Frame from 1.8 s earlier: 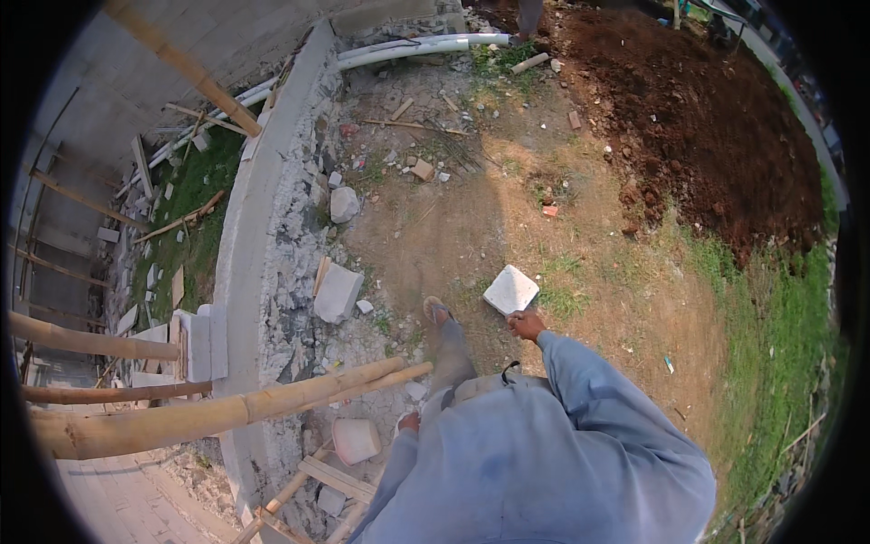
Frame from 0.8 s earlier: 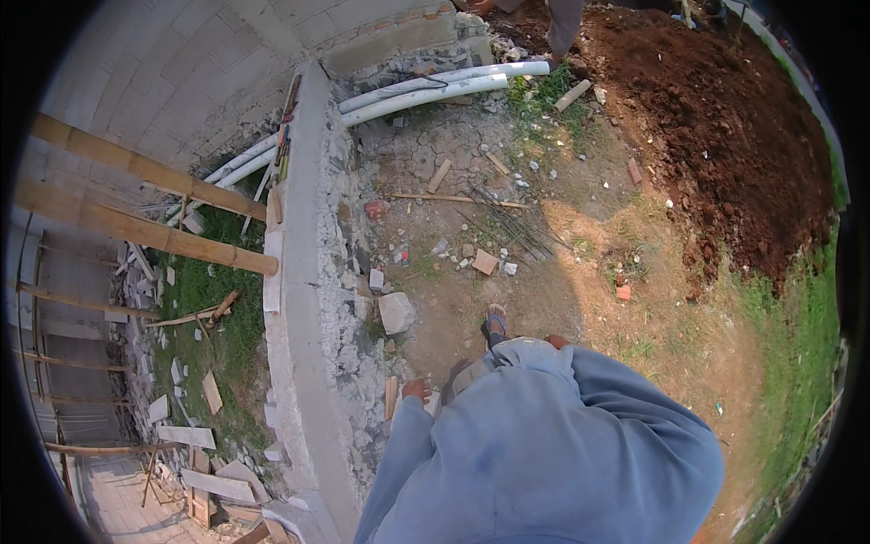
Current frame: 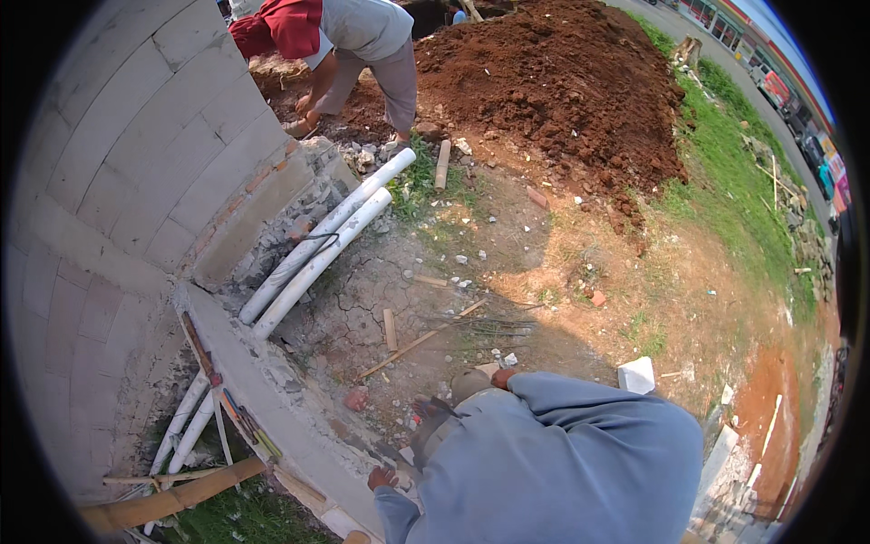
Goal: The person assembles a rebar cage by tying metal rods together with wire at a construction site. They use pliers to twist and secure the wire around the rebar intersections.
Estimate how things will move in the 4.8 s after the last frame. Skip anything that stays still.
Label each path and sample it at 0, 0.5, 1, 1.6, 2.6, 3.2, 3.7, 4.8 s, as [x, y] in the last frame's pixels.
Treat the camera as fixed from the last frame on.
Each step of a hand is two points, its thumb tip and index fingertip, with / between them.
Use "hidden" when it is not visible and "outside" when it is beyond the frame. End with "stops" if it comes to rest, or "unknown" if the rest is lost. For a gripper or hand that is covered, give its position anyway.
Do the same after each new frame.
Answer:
left hand: [372, 469]/[374, 467] [323, 384]/[329, 383] [283, 341]/[286, 345] [180, 208]/[166, 218] [130, 114]/[111, 125] stops
right hand: [485, 384]/[488, 383] [442, 362]/[445, 361] [399, 295]/[403, 299] [434, 338]/[435, 343] [365, 316]/[368, 322] [366, 318]/[374, 325] [359, 315]/[364, 322] [354, 308]/[359, 317]

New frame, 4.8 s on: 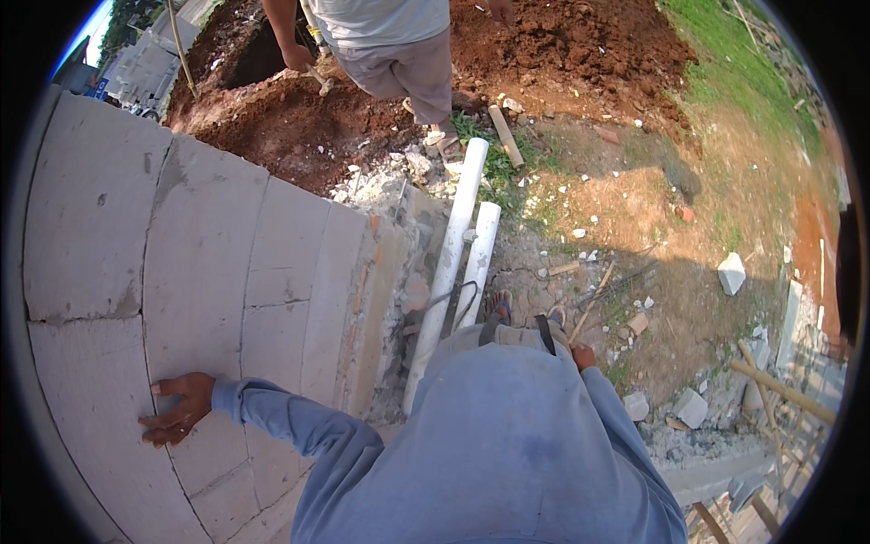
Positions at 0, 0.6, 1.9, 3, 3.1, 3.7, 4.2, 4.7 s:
left hand: [150, 384]/[138, 419] [150, 389]/[138, 420] [150, 381]/[138, 417] [510, 334]/[508, 332] [510, 335]/[506, 335] [481, 318]/[476, 321] [529, 304]/[520, 303] [580, 318]/[570, 316]
right hand: [569, 345]/[570, 346] [565, 342]/[567, 345] [566, 346]/[566, 348] [580, 382]/[581, 380] [584, 378]/[585, 377] [582, 354]/[581, 356] [589, 359]/[597, 360] [609, 381]/[626, 366]

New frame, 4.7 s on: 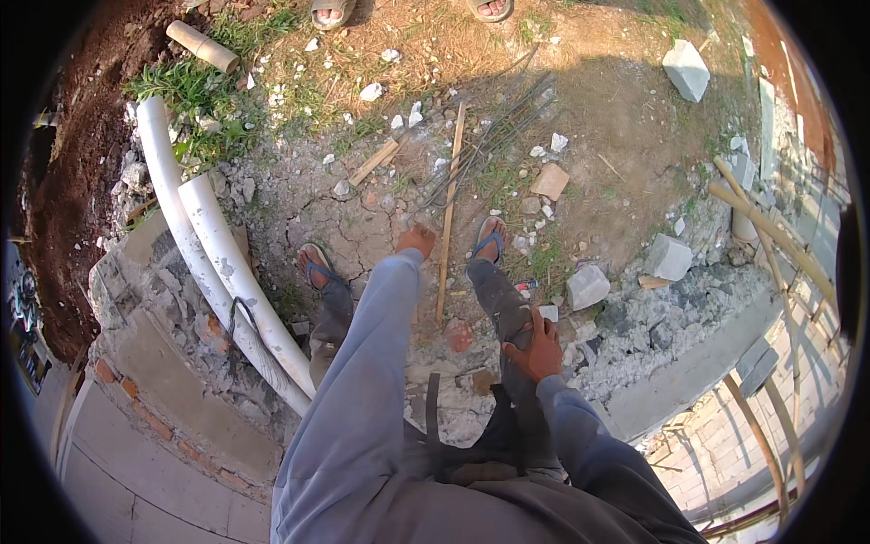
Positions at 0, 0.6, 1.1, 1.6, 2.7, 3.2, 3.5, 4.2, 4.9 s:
pliers with orange and blue handles: hidden hidden hidden hidden hidden [443, 507] [443, 507] [354, 481] [223, 411]
short thin piece of metal wire: hidden [444, 166] [441, 206] [355, 339] hidden hidden hidden hidden hidden
left hand: [435, 229]/[421, 227] [444, 188]/[428, 181] [451, 215]/[445, 209] [346, 380]/[346, 373] [316, 324]/[324, 324] [426, 440]/[433, 438] [464, 480]/[471, 484] [460, 493]/[453, 494] [230, 431]/[216, 427]
right hand: [510, 348]/[537, 307] [538, 346]/[566, 308] [525, 337]/[547, 301] [368, 297]/[385, 298] [206, 196]/[205, 184] [226, 185]/[230, 176] [264, 209]/[273, 204] [298, 337]/[303, 323] [231, 385]/[253, 394]

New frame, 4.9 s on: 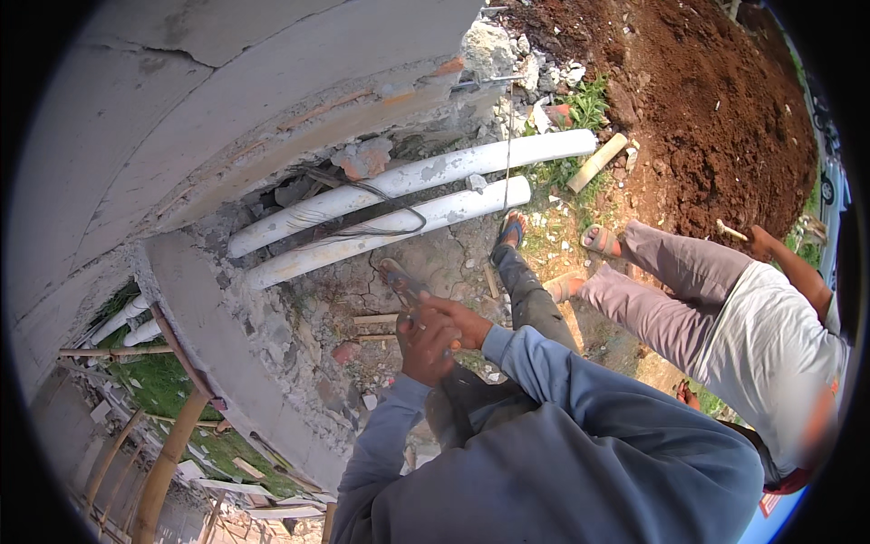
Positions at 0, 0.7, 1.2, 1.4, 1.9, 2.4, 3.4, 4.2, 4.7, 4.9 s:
pliers with orange and blue handles: [405, 288] [584, 228] [549, 170] [539, 156] [532, 120] [492, 54] [475, 58] stops
bundle of dark tie wire: [401, 218] [401, 218] [401, 218] [401, 218] [401, 218] [401, 218] [383, 204] [561, 125] [575, 124] [577, 126]
left hand: [443, 342]/[449, 333] [420, 231]/[416, 224] [424, 217]/[424, 216] [423, 227]/[420, 227] [579, 150]/[572, 144] [567, 126]/[559, 123] [542, 153]/[539, 153] [587, 151]/[581, 160] [600, 146]/[597, 147] [601, 150]/[600, 151]
right hand: [429, 295]/[419, 312] [573, 224]/[569, 221] [542, 195]/[551, 174] [531, 181]/[542, 170] [525, 140]/[535, 130] [498, 92]/[506, 63] [404, 210]/[410, 208] [605, 152]/[579, 152] [593, 175]/[596, 161] [598, 174]/[599, 164]

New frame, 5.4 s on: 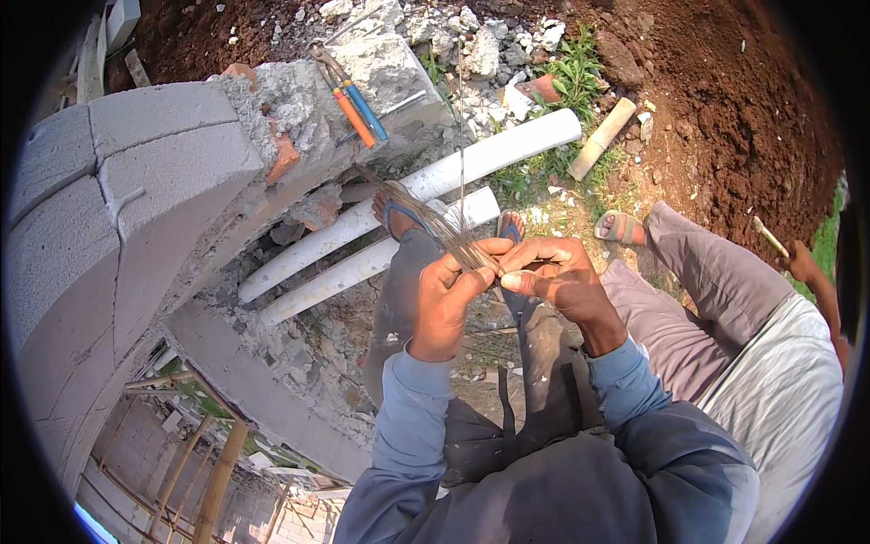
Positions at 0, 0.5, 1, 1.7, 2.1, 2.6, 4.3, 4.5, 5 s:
bundle of dark tie wire: [446, 234] [362, 338] [267, 436] [314, 251] [314, 241] [315, 239] hidden hidden hidden
single strand of tie wire: hidden [492, 307] [616, 161] [521, 144] [482, 136] [451, 131] [397, 261] [385, 272] [365, 246]
left hand: [486, 271]/[504, 258] [358, 393]/[374, 393] [271, 475]/[280, 474] [340, 262]/[330, 266] [330, 249]/[332, 250] [336, 236]/[340, 241] [334, 255]/[353, 245] [295, 279]/[301, 262] [280, 259]/[279, 244]
right hand: [511, 282]/[508, 275] [569, 248]/[562, 272] [668, 128]/[662, 141] [571, 120]/[554, 126] [527, 113]/[510, 114] [447, 140]/[452, 141] [435, 300]/[439, 294] [428, 268]/[421, 266] [422, 240]/[421, 240]

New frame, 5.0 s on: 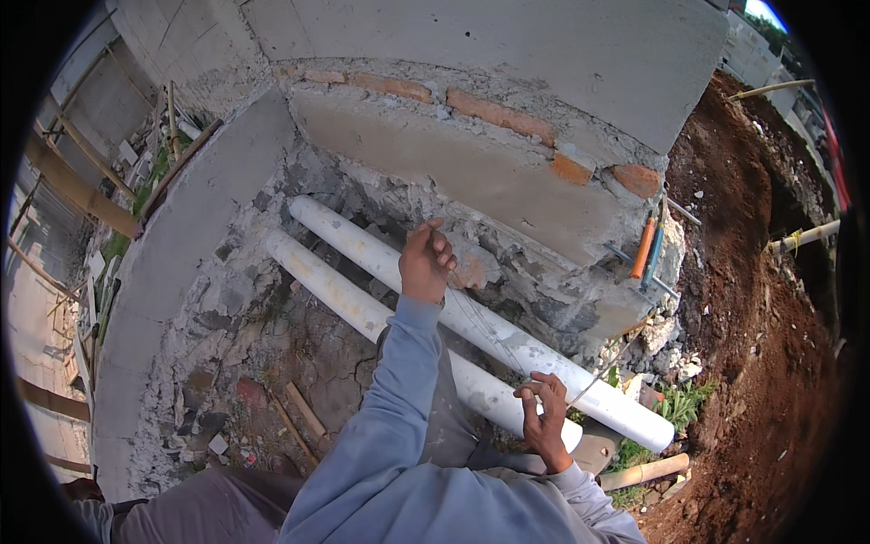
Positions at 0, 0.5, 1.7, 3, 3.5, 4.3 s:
single strand of tie wire: [487, 333] [468, 338] [502, 383] [500, 372] [504, 351] [471, 391]
left hand: [422, 225]/[438, 220] [409, 219]/[421, 213] [452, 319]/[471, 338] [537, 267]/[542, 275] [550, 235]/[551, 244] [378, 207]/[401, 191]
right hand: [522, 397]/[520, 396] [504, 392]/[503, 385] [541, 385]/[533, 400] [492, 430]/[488, 433] [491, 420]/[481, 423] [509, 427]/[511, 419]

